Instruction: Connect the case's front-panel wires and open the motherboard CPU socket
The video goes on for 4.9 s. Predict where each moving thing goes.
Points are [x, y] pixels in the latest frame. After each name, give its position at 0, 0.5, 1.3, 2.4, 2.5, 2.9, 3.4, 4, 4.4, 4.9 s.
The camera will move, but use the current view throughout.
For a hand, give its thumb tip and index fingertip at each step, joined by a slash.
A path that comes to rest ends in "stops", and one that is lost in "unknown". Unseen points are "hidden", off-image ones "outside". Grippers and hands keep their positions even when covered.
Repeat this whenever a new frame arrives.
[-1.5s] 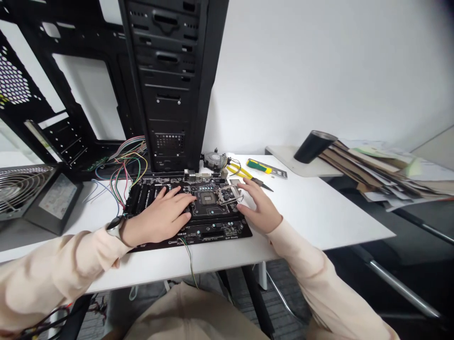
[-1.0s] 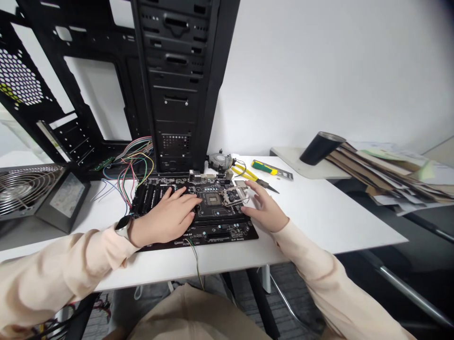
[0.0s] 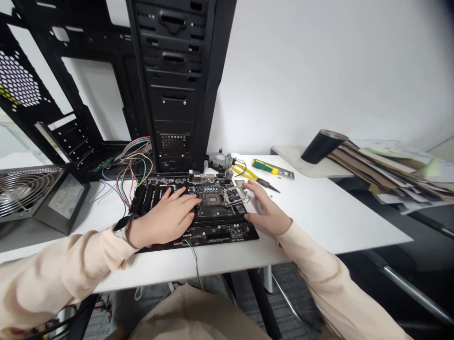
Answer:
right hand: [246, 213]/[241, 185] [250, 213]/[242, 185] [252, 200]/[250, 184] [250, 220]/[248, 215] [249, 221]/[247, 215] [246, 225]/[246, 214] [246, 222]/[243, 210] [248, 217]/[242, 213] [250, 218]/[245, 211] [254, 219]/[248, 219]

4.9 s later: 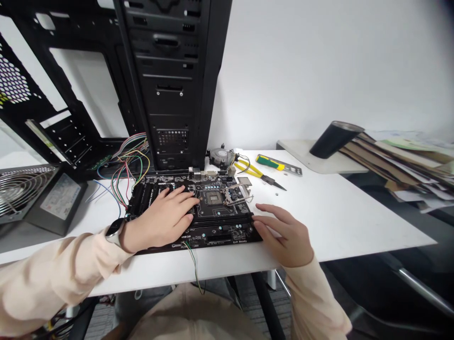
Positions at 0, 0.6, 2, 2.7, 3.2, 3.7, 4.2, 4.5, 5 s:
thin green and white wire: [195, 266] [195, 266] [190, 275] [199, 270] [202, 269] [234, 243] [268, 217] [288, 201] [295, 196]
left hand: [189, 214]/[198, 202] [187, 213]/[196, 208] [182, 221]/[193, 212] [183, 224]/[193, 217] [186, 227]/[193, 219] [182, 222]/[193, 219] stops
right hand: [258, 220]/[251, 219] [256, 219]/[251, 223] [177, 244]/[187, 245] [176, 245]/[185, 246] [179, 238]/[180, 245] unknown

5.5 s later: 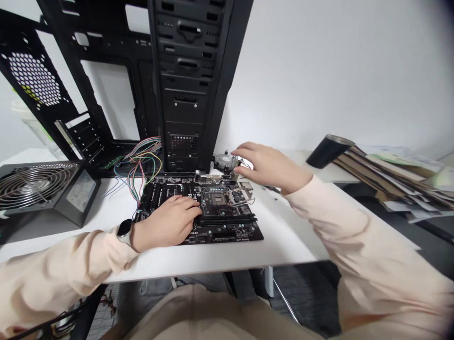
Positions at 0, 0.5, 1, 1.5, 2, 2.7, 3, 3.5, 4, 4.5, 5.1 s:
metal CPU socket load plate: [238, 196] [238, 195] [240, 193] [236, 188] [229, 189] [221, 194] stops
right hand: [236, 167]/[231, 155] [236, 177]/[235, 180] [237, 176]/[237, 183] [236, 183]/[229, 182] [229, 201]/[220, 177] [225, 202]/[216, 186] [225, 200]/[219, 190] [229, 196]/[234, 202] [230, 193]/[231, 198] stops

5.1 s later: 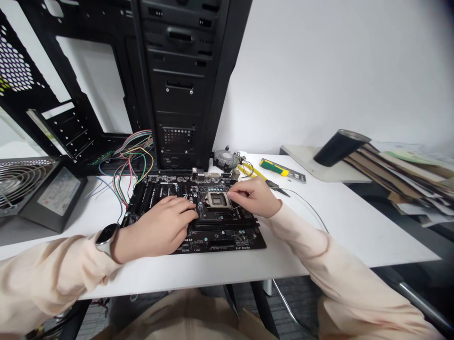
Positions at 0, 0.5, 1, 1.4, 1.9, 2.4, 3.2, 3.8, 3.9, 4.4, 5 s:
metal CPU socket load plate: [219, 199] [216, 200] [216, 200] [218, 200] [228, 191] [234, 195] [238, 198] stops
right hand: [227, 193]/[230, 200] [223, 191]/[220, 194] [222, 201]/[213, 192] [237, 183]/[230, 186] [224, 201]/[218, 179] [236, 193]/[226, 177] [234, 184]/[230, 183] [233, 184]/[229, 183] stops

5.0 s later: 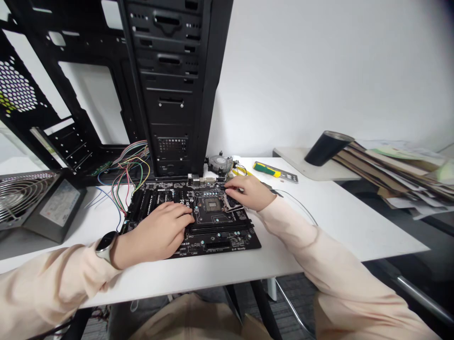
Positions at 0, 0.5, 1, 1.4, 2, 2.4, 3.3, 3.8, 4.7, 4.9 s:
left hand: [181, 228]/[193, 224] [180, 228]/[193, 225] [180, 228]/[193, 225] [181, 228]/[193, 226] [180, 224]/[186, 203] [180, 224]/[184, 194] [180, 219]/[186, 195] [180, 219]/[187, 198] [145, 215]/[158, 187] [72, 238]/[96, 229]
right hand: [226, 190]/[222, 189] [226, 191]/[222, 190] [226, 191]/[222, 191] [225, 191]/[222, 191] [236, 178]/[232, 178] [231, 184]/[226, 185] [229, 187]/[224, 187] [228, 189]/[223, 189] [225, 181]/[217, 177] [229, 216]/[217, 200]

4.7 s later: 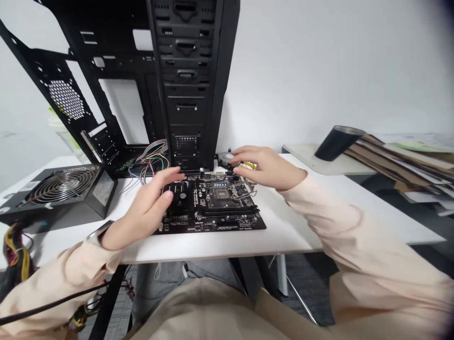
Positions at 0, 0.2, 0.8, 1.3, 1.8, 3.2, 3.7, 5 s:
left hand: [172, 192]/[180, 173] [126, 203]/[139, 200] [143, 221]/[143, 216] [146, 210]/[146, 218] [140, 207]/[141, 211] [160, 179]/[158, 174] [159, 178]/[156, 174] unknown
right hand: [234, 170]/[227, 168] [237, 196]/[227, 185] [207, 261]/[202, 227] [153, 262]/[161, 226] [159, 262]/[162, 226] [151, 182]/[152, 177] [151, 179]/[153, 177] [148, 183]/[150, 176]

